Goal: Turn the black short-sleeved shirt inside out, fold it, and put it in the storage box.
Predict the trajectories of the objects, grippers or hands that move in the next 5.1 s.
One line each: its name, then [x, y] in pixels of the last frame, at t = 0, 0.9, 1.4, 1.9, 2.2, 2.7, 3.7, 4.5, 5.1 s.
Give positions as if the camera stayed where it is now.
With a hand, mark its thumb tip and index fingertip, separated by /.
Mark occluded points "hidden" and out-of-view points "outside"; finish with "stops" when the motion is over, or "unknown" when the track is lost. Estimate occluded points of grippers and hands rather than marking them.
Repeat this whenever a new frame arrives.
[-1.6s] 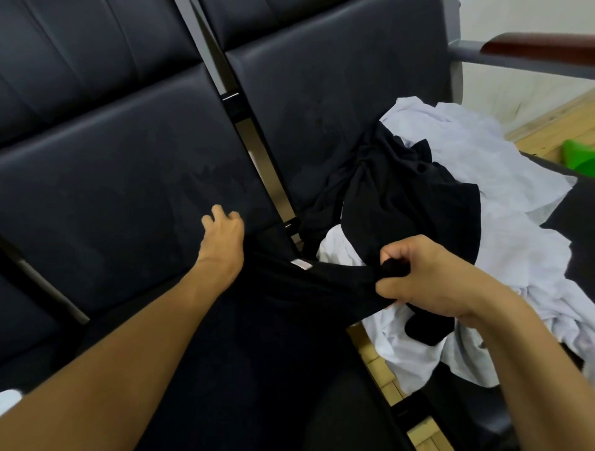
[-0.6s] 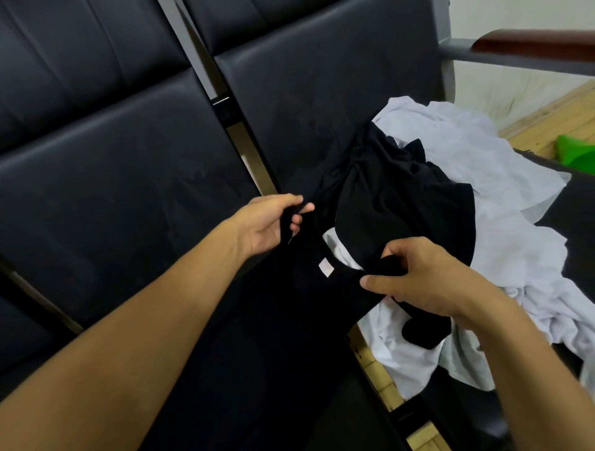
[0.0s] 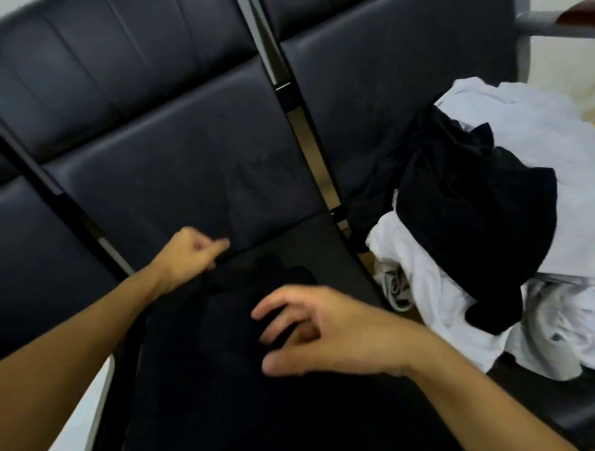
black short-sleeved shirt: [218, 358] [239, 378] [139, 367] hidden hidden [233, 438] [247, 393] [254, 411] [311, 344]
left hand: [226, 244]/[206, 272] [250, 300]/[270, 285] outside unknown
right hand: [264, 364]/[254, 323] [329, 324]/[320, 317] [289, 238]/[266, 223] unknown

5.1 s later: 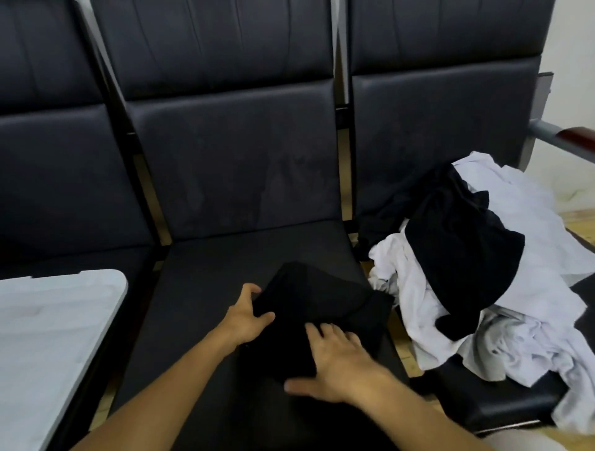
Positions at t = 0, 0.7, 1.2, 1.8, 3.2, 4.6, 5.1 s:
black short-sleeved shirt: [311, 312] outside hidden outside hidden hidden hidden
black short-sleeved shirt: [460, 246] hidden hidden hidden [450, 217] [279, 286] [280, 322]
right hand: [292, 379]/[309, 317] outside outside outside [465, 251]/[460, 261] [387, 191]/[392, 183] [384, 223]/[379, 218]

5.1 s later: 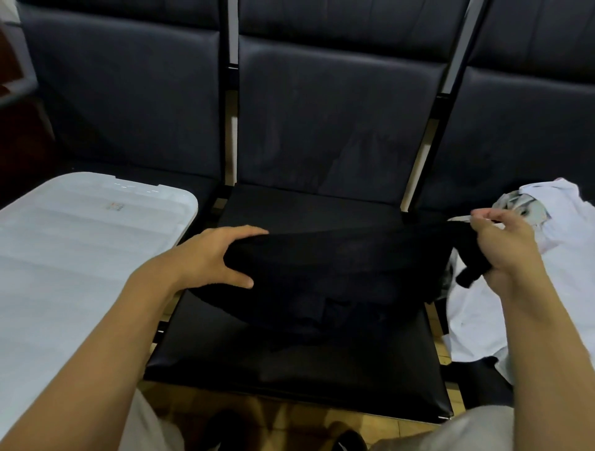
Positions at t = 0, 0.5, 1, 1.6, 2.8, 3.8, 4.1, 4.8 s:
black short-sleeved shirt: [339, 279] [343, 270] [302, 280] [278, 280] [251, 300] [263, 294] [285, 199] [277, 298]
left hand: [253, 285]/[273, 231] [283, 270]/[280, 210] [308, 212]/[318, 203] [266, 237]/[260, 192] [226, 246]/[242, 230] [128, 231]/[129, 235] [114, 73]/[118, 84] [176, 261]/[159, 293]
right hand: [474, 218]/[471, 212] [429, 192]/[418, 183] [298, 229]/[291, 243] [346, 271]/[331, 269] [291, 292]/[287, 265] [390, 274]/[388, 291] [449, 110]/[433, 93] [377, 314]/[375, 317]

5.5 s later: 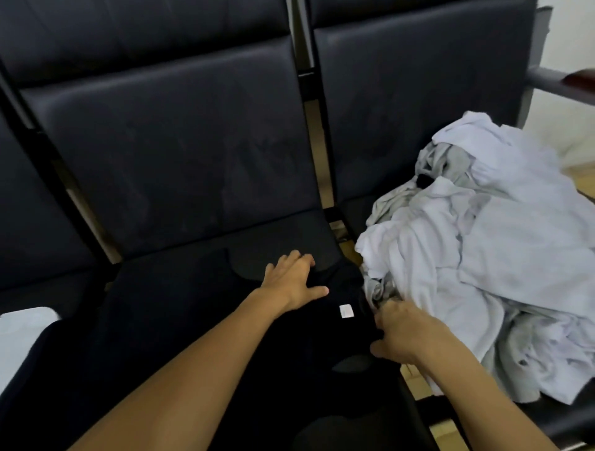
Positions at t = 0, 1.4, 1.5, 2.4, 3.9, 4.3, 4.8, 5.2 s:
black short-sleeved shirt: [223, 349] [188, 373] [191, 378] outside [191, 305] [205, 351] [204, 409] [234, 400]
left hand: [326, 284]/[313, 263] [204, 293]/[240, 258] [233, 290]/[263, 268] unknown
right hand: [369, 342]/[378, 322] [256, 434]/[281, 376] [254, 427]/[271, 389] outside [297, 179]/[290, 177] [291, 417]/[289, 347] outside/[168, 424] [229, 386]/[243, 436]

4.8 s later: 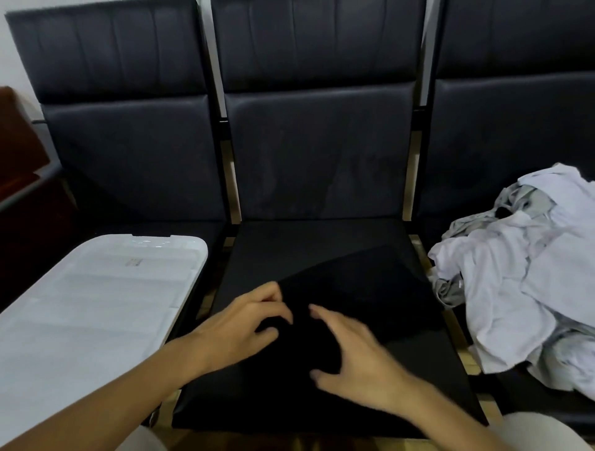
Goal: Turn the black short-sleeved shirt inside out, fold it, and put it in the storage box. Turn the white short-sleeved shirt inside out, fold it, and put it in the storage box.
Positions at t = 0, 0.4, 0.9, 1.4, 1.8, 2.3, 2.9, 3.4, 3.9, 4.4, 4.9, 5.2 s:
black short-sleeved shirt: [335, 307] [348, 312] [368, 316] [298, 333] outside outside outside hidden hidden hidden hidden hidden
white short-sleeved shirt: [562, 288] [562, 288] [562, 288] hidden hidden hidden hidden hidden [588, 300] outside [359, 331] [305, 331]
left hand: [276, 326]/[296, 321] [305, 338]/[314, 333] [358, 274]/[333, 266] [287, 300]/[277, 287] outside outside outside [211, 342]/[208, 347] [378, 309]/[379, 312] [393, 314]/[385, 266] [332, 279]/[324, 311] [275, 247]/[267, 284]
right hand: [317, 374]/[307, 312] [353, 298]/[358, 328] [392, 302]/[416, 276] [341, 323]/[321, 281] outside outside outside [218, 327]/[221, 335] [526, 313]/[586, 296] [559, 203]/[539, 235] [470, 213]/[458, 210] [429, 217]/[413, 213]

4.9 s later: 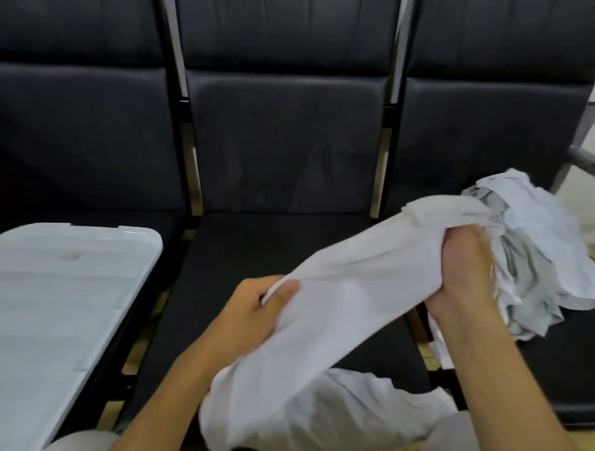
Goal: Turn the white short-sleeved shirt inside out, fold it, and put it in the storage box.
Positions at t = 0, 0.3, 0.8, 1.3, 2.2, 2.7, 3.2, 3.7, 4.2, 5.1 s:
white short-sleeved shirt: [325, 330] [271, 318] [266, 364] [284, 325] [252, 329] [246, 328] [279, 333] [268, 261] [257, 328] [325, 295]
left hand: [298, 278]/[289, 313] [236, 242]/[227, 283] [265, 294]/[243, 270] [219, 273]/[245, 275] [264, 299]/[253, 289] [260, 299]/[251, 317] [180, 306]/[173, 319] [28, 222]/[37, 236] [122, 428]/[129, 384] [379, 260]/[364, 246]
right hand: [441, 211]/[430, 208] [400, 214]/[384, 210] [283, 365]/[291, 325] [316, 286]/[315, 297] [284, 295]/[278, 312] [240, 308]/[271, 324] [365, 299]/[374, 311] [450, 170]/[451, 127] [360, 376]/[354, 374] [392, 281]/[401, 266]

